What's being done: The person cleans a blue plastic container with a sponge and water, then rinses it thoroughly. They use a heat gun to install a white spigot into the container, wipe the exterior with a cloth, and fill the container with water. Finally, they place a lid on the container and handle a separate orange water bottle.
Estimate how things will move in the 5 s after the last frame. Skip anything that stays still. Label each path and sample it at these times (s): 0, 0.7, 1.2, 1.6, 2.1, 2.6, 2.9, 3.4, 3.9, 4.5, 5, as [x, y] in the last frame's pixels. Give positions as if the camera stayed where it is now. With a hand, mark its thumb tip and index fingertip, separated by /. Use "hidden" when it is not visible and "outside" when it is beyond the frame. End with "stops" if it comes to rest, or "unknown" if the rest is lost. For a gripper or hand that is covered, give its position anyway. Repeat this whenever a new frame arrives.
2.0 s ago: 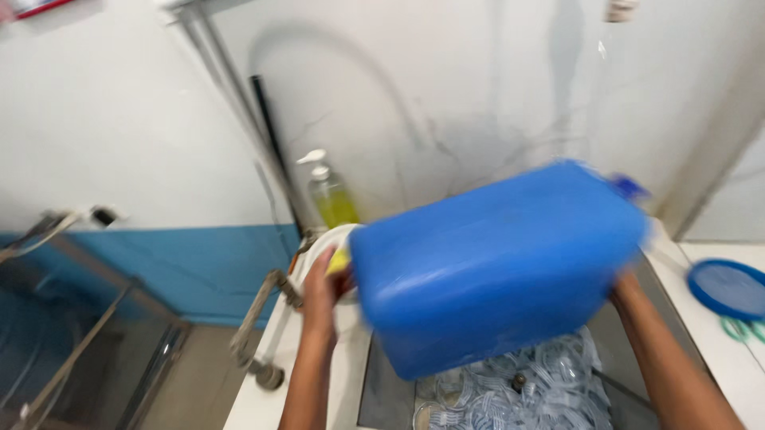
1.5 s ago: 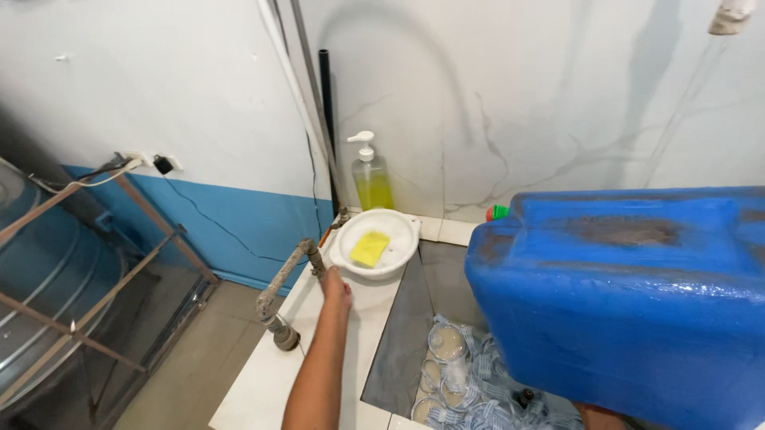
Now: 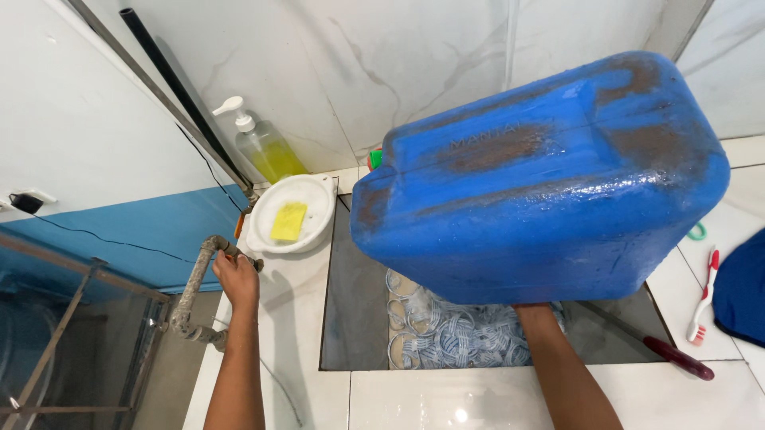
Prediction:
blue plastic water container: [538, 185] [519, 184] [482, 164] [511, 219] [506, 271] [492, 272] [440, 296] [394, 270] [371, 217] [429, 225] [463, 226]
orange valve lever: [235, 259] [258, 272] stops
left hand: [240, 252]/[219, 248] [286, 270]/[258, 253] [349, 215]/[376, 195] [271, 210]/[264, 195] [503, 243]/[500, 218] [475, 242]/[470, 233] [415, 295]/[406, 286] [334, 244]/[321, 258] [314, 180]/[294, 196] [359, 192]/[355, 192] [417, 177]/[410, 179]
right hand: [503, 242]/[496, 241] [497, 244]/[491, 242] [490, 229]/[484, 227] [632, 208]/[643, 199] [508, 233]/[511, 210] [485, 164]/[484, 173] [479, 180]/[477, 189] [473, 205]/[468, 205] [478, 179]/[473, 175] [526, 218]/[516, 217] [579, 226]/[562, 227]

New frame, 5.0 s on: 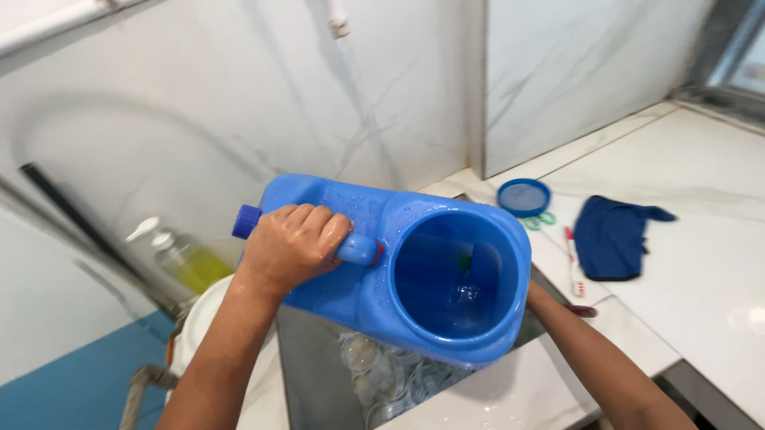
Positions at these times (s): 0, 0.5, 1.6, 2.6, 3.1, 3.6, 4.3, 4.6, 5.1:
blue plastic water container: [392, 269] [750, 180] outside outside stops
blue screw lid: [524, 197] [524, 197] [524, 197] [519, 200] [452, 234] [443, 249] [376, 240] [414, 223] [413, 225]
translucent inner lid: [524, 196] [524, 196] [524, 196] [519, 199] [453, 231] [442, 244] [404, 203] [403, 202] [394, 191]
left hand: [338, 228]/[333, 230] [662, 82]/[656, 72] outside [514, 222]/[518, 215] [466, 239]/[462, 227] [428, 234]/[431, 222] [414, 217]/[406, 204] [408, 219]/[408, 195] [401, 202]/[394, 198]
right hand: [479, 242]/[469, 248] outside/[756, 272] outside [698, 324]/[694, 313] [456, 215]/[451, 210] [429, 209]/[429, 216] [386, 233]/[383, 226] [415, 239]/[404, 215] [410, 256]/[402, 246]

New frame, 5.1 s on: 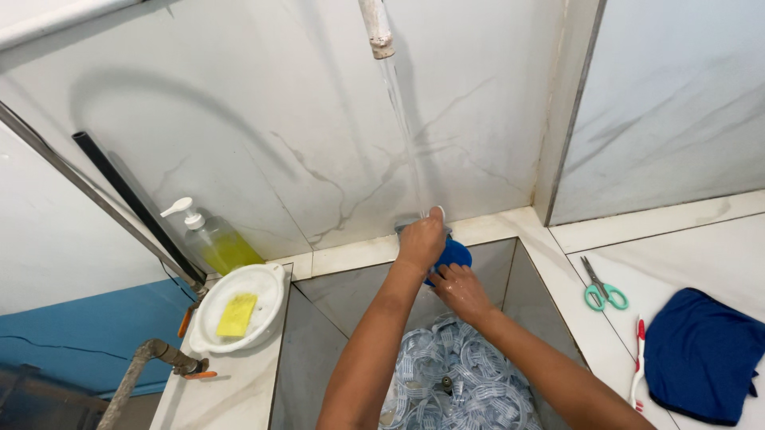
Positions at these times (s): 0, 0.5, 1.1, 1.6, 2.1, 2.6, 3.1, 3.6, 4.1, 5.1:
blue screw lid: [449, 258] [424, 256] [544, 334] outside outside outside stops
translucent inner lid: [436, 216] [374, 260] [449, 362] [636, 336] outside outside outside outside outside outside
left hand: [442, 229]/[436, 222] [385, 253]/[379, 259] [457, 329]/[457, 320] [615, 298]/[609, 296] outside outside outside outside outside unknown
right hand: [437, 291]/[432, 278] [428, 292]/[416, 282] [558, 307]/[553, 310] outside outside outside outside outside unknown

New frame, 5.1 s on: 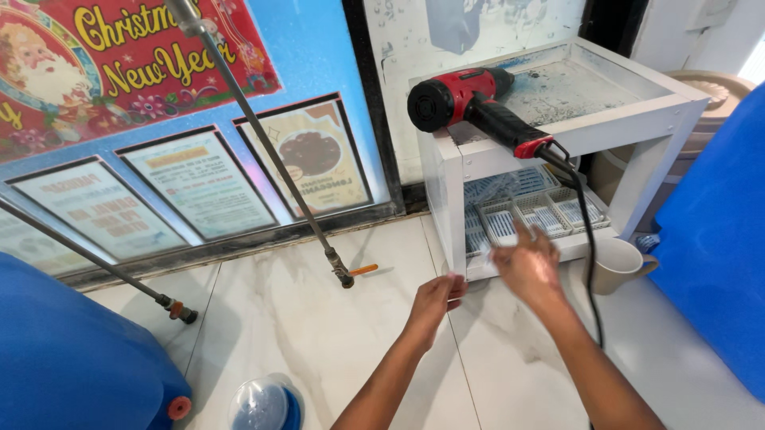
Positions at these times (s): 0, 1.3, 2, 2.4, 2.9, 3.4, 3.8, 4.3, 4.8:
red and black heat gun: [469, 102] [405, 174] [313, 335] [320, 336] [308, 372] [289, 378] [281, 362] [289, 381] [282, 371]
printed plastic shrink seal: hidden [196, 397] [160, 420] [184, 408] [152, 424] [187, 411] [188, 408] [181, 415] [184, 404]
left hand: [452, 273]/[462, 280] [229, 375]/[228, 383] [223, 405]/[216, 394] [242, 381]/[240, 381] [224, 424]/[216, 404] [207, 406]/[221, 391] [206, 405]/[219, 389] [202, 409]/[213, 389] [197, 409]/[215, 387]
right hand: [493, 257]/[492, 254] [414, 212]/[403, 218] [300, 373]/[296, 370] [306, 377]/[304, 376] [297, 417]/[304, 410] [279, 419]/[289, 417] [272, 400]/[282, 397] [283, 421]/[292, 418] [277, 411]/[285, 407]

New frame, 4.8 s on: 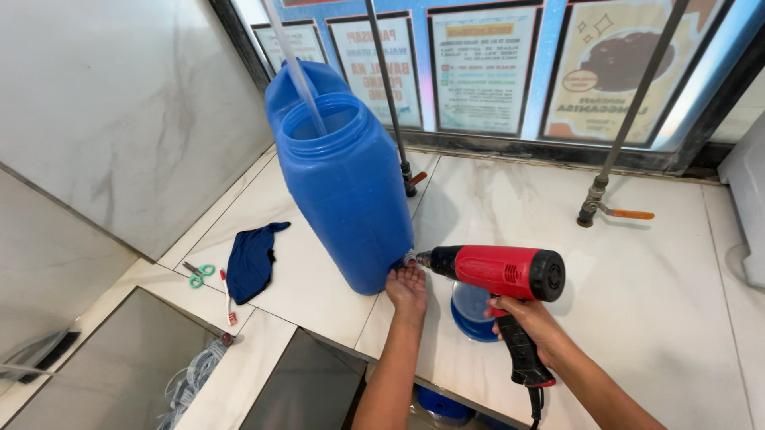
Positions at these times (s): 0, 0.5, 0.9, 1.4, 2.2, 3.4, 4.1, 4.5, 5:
red and black heat gun: [496, 272] [655, 265] outside outside outside [466, 18] [440, 3] [418, 8] [407, 6]
small white shrink seal: hidden hidden hidden hidden [643, 243] [280, 59] [294, 62] [288, 60] [290, 67]
left hand: [389, 268]/[406, 258] [408, 278]/[401, 256] [682, 276]/[684, 273] outside [596, 247]/[593, 245] [302, 61]/[306, 68] [323, 77]/[319, 68] [320, 77]/[307, 62] [280, 55]/[297, 68]
right hand: [491, 303]/[490, 303] [642, 301]/[620, 287] outside outside outside [463, 52]/[453, 76] [437, 50]/[435, 63] [421, 48]/[425, 60] [412, 42]/[416, 58]

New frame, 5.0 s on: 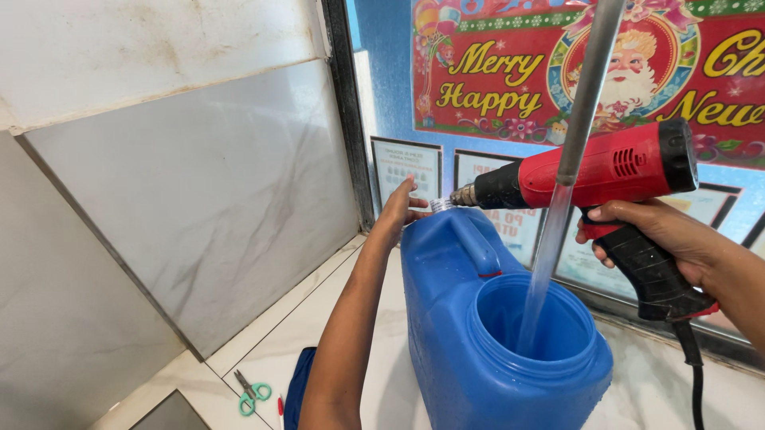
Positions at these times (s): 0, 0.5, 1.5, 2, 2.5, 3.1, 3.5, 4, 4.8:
red and black heat gun: [592, 173] [584, 168] outside hidden hidden hidden hidden hidden hidden
dark blue cloth: [298, 387] [298, 387] [298, 387] [298, 387] [298, 387] [316, 382] [323, 340] outside outside
left hand: [408, 177]/[414, 186] [397, 183]/[408, 184] outside outside outside outside/[339, 426] [274, 322]/[276, 326] [87, 419]/[88, 426] outside
right hand: [594, 211]/[586, 223] [582, 205]/[573, 210] outside outside unknown

